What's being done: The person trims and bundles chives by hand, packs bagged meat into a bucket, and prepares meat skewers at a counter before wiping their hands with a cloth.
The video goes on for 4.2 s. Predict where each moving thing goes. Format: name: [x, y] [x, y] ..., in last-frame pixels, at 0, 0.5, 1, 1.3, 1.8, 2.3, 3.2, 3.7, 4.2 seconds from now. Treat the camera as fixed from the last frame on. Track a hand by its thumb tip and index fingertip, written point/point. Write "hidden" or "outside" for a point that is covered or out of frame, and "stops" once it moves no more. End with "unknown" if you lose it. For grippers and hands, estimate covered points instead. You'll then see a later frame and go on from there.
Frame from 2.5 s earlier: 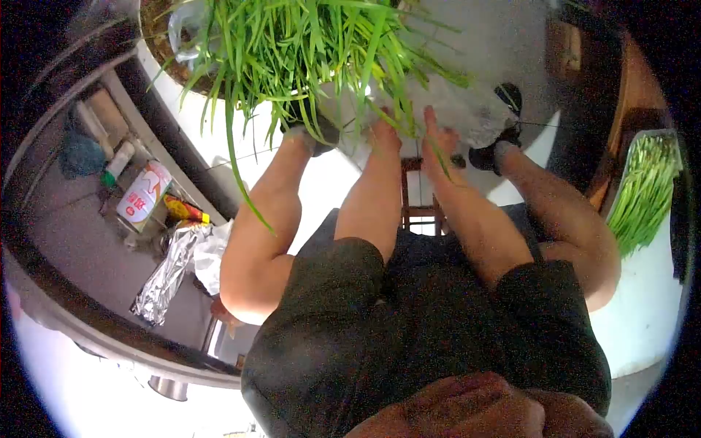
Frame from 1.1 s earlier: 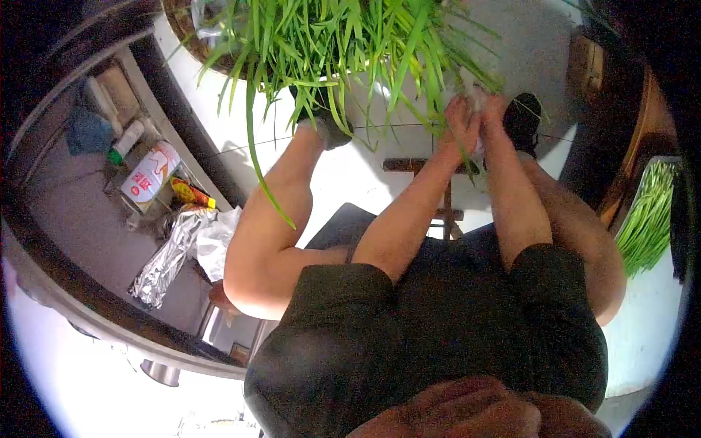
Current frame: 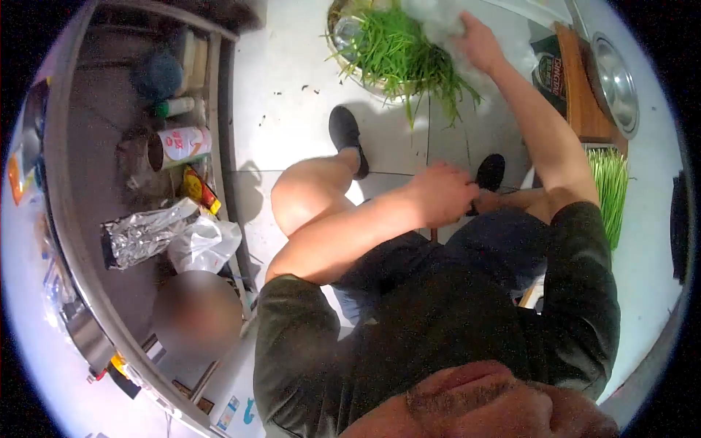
clear plastic bag: [436, 22] [390, 52] [405, 56] [406, 55] [383, 53] [407, 87] [419, 73] stops
pile of chive trimmings: [396, 53] [406, 57] [409, 45] [398, 30] [380, 30] [407, 58] [372, 13] stops
red-stained plastic bag: hidden hidden [284, 30] [284, 30] [284, 30] [284, 30] [284, 30] outside outside
left hand: [462, 208]/[464, 195] [453, 204]/[461, 189] [444, 187]/[449, 169] [437, 188]/[440, 175] [443, 192]/[444, 179] [463, 121]/[464, 119] [472, 56]/[471, 58] [462, 51]/[469, 59] [416, 41]/[424, 45]
right hand: [458, 37]/[464, 19] [425, 66]/[408, 58] [412, 79]/[406, 78] [409, 72]/[408, 70] [406, 68]/[395, 66] [430, 88]/[431, 86] outside outside unknown

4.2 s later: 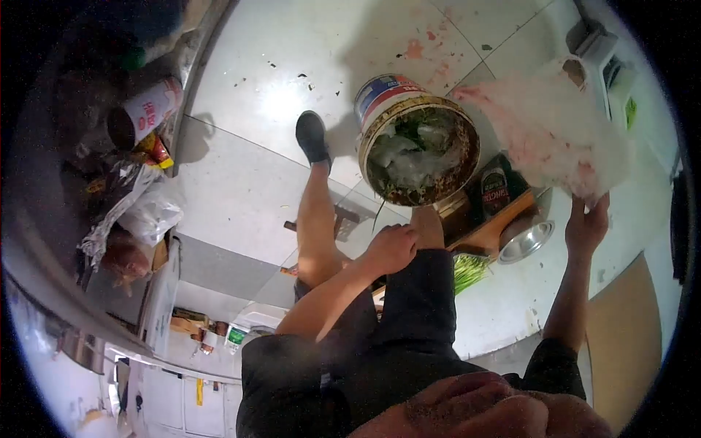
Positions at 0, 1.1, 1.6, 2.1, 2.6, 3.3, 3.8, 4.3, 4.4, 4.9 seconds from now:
dirty white bucket: [416, 145] [416, 145] [416, 145] [416, 145] [427, 156] [402, 145] [403, 144] [422, 157] [423, 157] [435, 164]
red-stained plastic bag: [559, 129] [450, 166] [428, 153] [427, 149] [433, 151] stops
left hand: [413, 244]/[417, 235] [315, 243]/[309, 235] [405, 176]/[383, 149] [435, 164]/[426, 143] [395, 168]/[385, 157] [271, 239]/[266, 240] [269, 250]/[265, 251] [291, 246]/[285, 245] [337, 233]/[326, 225] [439, 219]/[432, 200]
right hand: [581, 192]/[592, 178] [484, 182]/[513, 177] [414, 185]/[439, 158] [423, 198]/[447, 172] [490, 185]/[487, 177] [460, 157]/[445, 153] [438, 209]/[424, 207] [463, 210]/[453, 205] [467, 206]/[457, 201] [487, 206]/[466, 197]

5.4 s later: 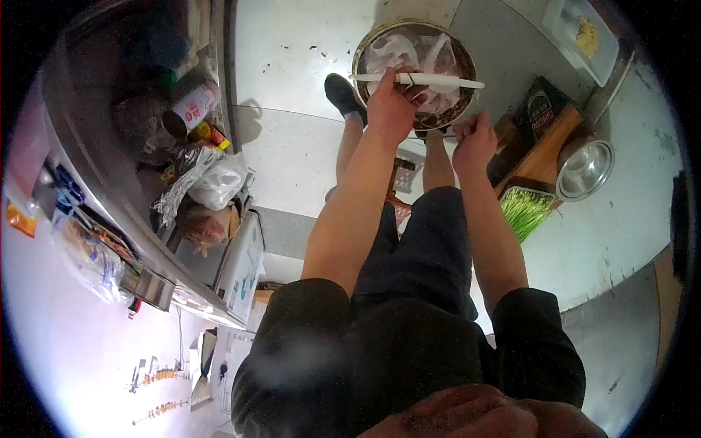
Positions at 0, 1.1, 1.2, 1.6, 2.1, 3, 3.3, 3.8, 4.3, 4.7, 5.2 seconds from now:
dirty white bucket: [413, 74] [408, 72] [409, 71] [405, 69] [418, 60] [391, 75] [391, 75] [409, 77] [412, 77] [420, 73] [439, 39]
left hand: [390, 70]/[408, 66] [396, 90]/[399, 75] [397, 90]/[399, 75] [398, 78]/[405, 67] [417, 98]/[413, 85] [400, 85]/[405, 94] [402, 87]/[408, 93] [391, 87]/[399, 95] [398, 62]/[398, 78] [386, 117]/[388, 124] [279, 240]/[284, 244]
right hand: [486, 112]/[473, 123] [419, 100]/[422, 88] [420, 100]/[420, 89] [431, 93]/[430, 82] [432, 85]/[418, 83] [436, 93]/[429, 92] [440, 93]/[434, 91] [462, 107]/[448, 101] [463, 101]/[477, 92] [432, 132]/[431, 115] [535, 54]/[539, 21]

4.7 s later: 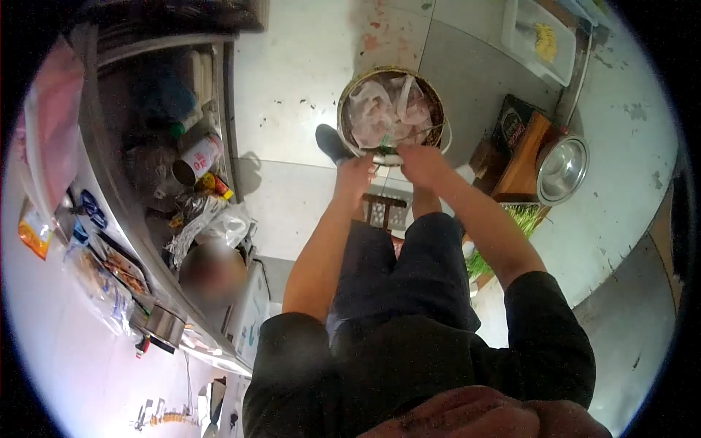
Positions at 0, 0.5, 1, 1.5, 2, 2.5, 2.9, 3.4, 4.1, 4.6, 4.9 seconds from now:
dirty white bucket: [391, 114] [429, 79] outside outside outside outside stops
blue cloth: [80, 234] [80, 234] [80, 234] [80, 234] [80, 234] [80, 234] [80, 234] [82, 235] [57, 316] [166, 364] [219, 356]
left hand: [368, 156]/[370, 162] [284, 279]/[289, 282] [318, 314]/[325, 317] [405, 337]/[409, 338] [422, 308]/[424, 307] [393, 317]/[397, 311] [444, 307]/[450, 301] [424, 306]/[424, 308] [200, 352]/[203, 342] [168, 372]/[158, 355] [220, 374]/[213, 359]
right hand: [407, 163]/[405, 149] [465, 77]/[467, 47] unknown

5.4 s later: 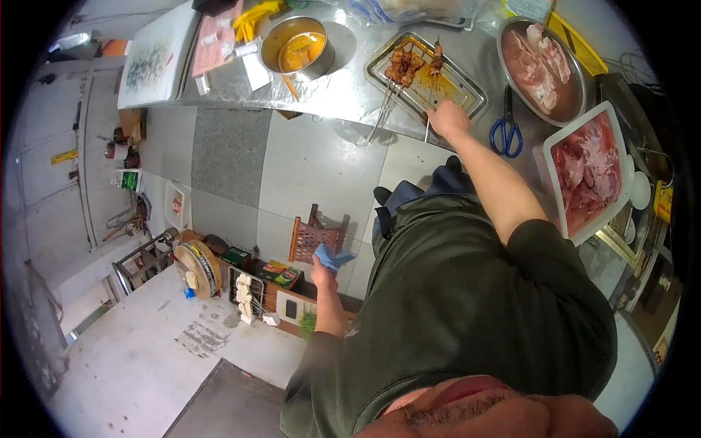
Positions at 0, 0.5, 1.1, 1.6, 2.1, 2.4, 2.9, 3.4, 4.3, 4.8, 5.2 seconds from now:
blue cloth: [332, 258] [328, 252] [335, 240] [337, 240] [338, 233] [339, 235] [340, 233] [337, 229] [338, 237] [336, 231] [335, 229]
metal meat skewer: [436, 66] [441, 61] [475, 47] [472, 48] [490, 51] [516, 134] [546, 318] [550, 299] [523, 33] [502, 21] [530, 241]
left hand: [313, 254]/[324, 255] [310, 249]/[322, 250] [317, 234]/[328, 234] [319, 234]/[330, 235] [321, 228]/[332, 231] [323, 228]/[333, 228] [323, 227]/[329, 230] [320, 221]/[327, 226] [325, 230]/[328, 235] [320, 226]/[326, 231] [322, 224]/[327, 227]
right hand: [430, 110]/[441, 112] [448, 102]/[450, 104] [517, 109]/[512, 115] [548, 118]/[542, 119] [592, 120]/[590, 114] [635, 162]/[634, 155] [656, 210]/[661, 194] [655, 201]/[659, 169] [598, 78]/[603, 88] [606, 86]/[612, 85] unknown

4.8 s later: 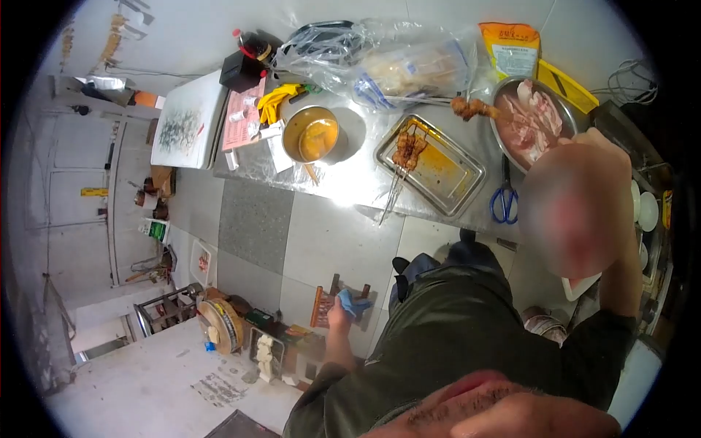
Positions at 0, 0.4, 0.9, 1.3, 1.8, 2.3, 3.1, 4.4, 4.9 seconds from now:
blue cloth: [353, 302] [351, 301] [355, 302] [357, 304] [356, 303] [355, 306] [351, 311] [415, 222] [458, 113]
metal meat skewer: [480, 108] [484, 318] [478, 347] [469, 351] [487, 356] [480, 249] [462, 171] [475, 177] hidden
left hand: [338, 298]/[344, 302] [339, 297]/[344, 299] [345, 297]/[346, 299] [341, 299]/[346, 302] [341, 299]/[346, 304] [340, 301]/[345, 304] [336, 302]/[346, 300] [410, 226]/[407, 220] [370, 262]/[369, 261]
right hand: [570, 156]/[577, 153] [625, 283]/[642, 255] [647, 288]/[656, 277] [645, 254]/[648, 248] [646, 283]/[661, 255] [626, 179]/[623, 169] [480, 195]/[483, 187] [421, 227]/[416, 233] [468, 126]/[473, 107]

